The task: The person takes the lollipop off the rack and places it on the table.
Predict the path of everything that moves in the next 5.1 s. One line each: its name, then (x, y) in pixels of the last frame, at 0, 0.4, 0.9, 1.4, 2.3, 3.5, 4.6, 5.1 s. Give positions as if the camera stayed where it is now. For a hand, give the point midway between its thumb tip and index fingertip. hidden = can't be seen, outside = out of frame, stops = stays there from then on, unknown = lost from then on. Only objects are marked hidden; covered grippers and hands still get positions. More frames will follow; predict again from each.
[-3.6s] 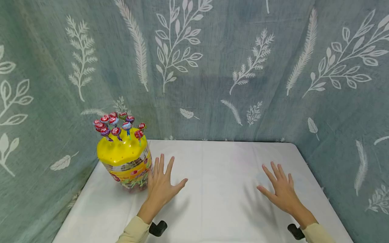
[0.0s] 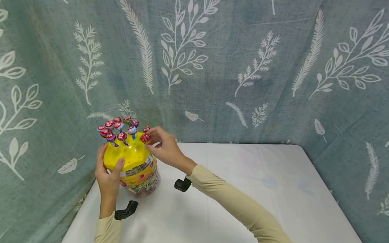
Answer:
red lollipop: (145, 138) (144, 139) (144, 135) (159, 126) (171, 136) (183, 154) stops
right hand: (139, 140) (139, 142) (139, 138) (152, 131) (165, 139) (176, 158) (178, 151) (171, 141)

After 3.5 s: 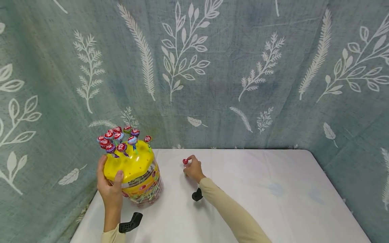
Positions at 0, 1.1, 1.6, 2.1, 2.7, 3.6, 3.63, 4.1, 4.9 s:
right hand: (179, 164) (181, 157) (174, 148) (162, 143) (151, 140) (141, 143) (141, 143) (141, 144) (142, 138)

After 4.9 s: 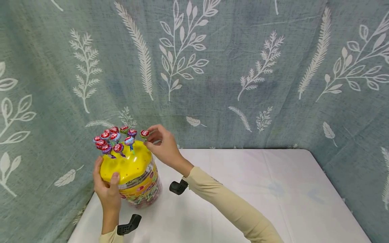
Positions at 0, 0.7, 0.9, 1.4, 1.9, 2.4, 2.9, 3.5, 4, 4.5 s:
green lollipop: (145, 134) (163, 129) (168, 131) (180, 137) (189, 143) (191, 148) (194, 153) (195, 160) (194, 163) (192, 164)
right hand: (140, 138) (157, 133) (162, 135) (174, 140) (183, 146) (185, 151) (188, 156) (189, 162) (190, 165) (187, 158)

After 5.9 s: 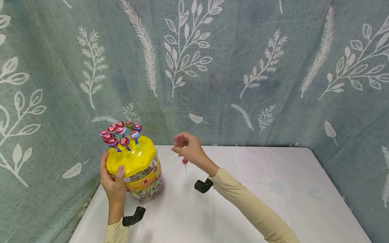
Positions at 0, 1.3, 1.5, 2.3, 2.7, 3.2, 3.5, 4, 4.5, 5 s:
blue lollipop: (135, 135) (135, 135) (135, 135) (136, 132) (150, 129) (166, 132) (173, 134) (187, 136) (199, 139) (203, 143)
right hand: (166, 145) (132, 143) (131, 140) (133, 134) (145, 132) (161, 135) (168, 137) (181, 139) (192, 142) (196, 146)

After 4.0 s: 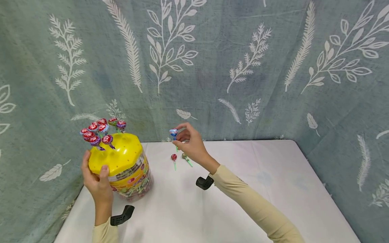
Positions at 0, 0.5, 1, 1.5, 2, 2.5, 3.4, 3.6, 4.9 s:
blue lollipop: (173, 132) (185, 135) (189, 140) (196, 143) (199, 149) (201, 156) stops
right hand: (168, 135) (179, 139) (183, 143) (190, 146) (193, 151) (197, 158) (194, 151) (190, 150) (155, 134)

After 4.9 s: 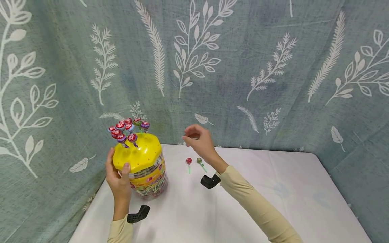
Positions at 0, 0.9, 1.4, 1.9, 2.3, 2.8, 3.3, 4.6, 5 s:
purple lollipop: (145, 125) (145, 125) (145, 125) (150, 121) (174, 122) (194, 125) (212, 130) (229, 146) (230, 152)
right hand: (177, 135) (149, 126) (139, 129) (145, 124) (168, 125) (187, 128) (204, 133) (221, 149) (222, 155)

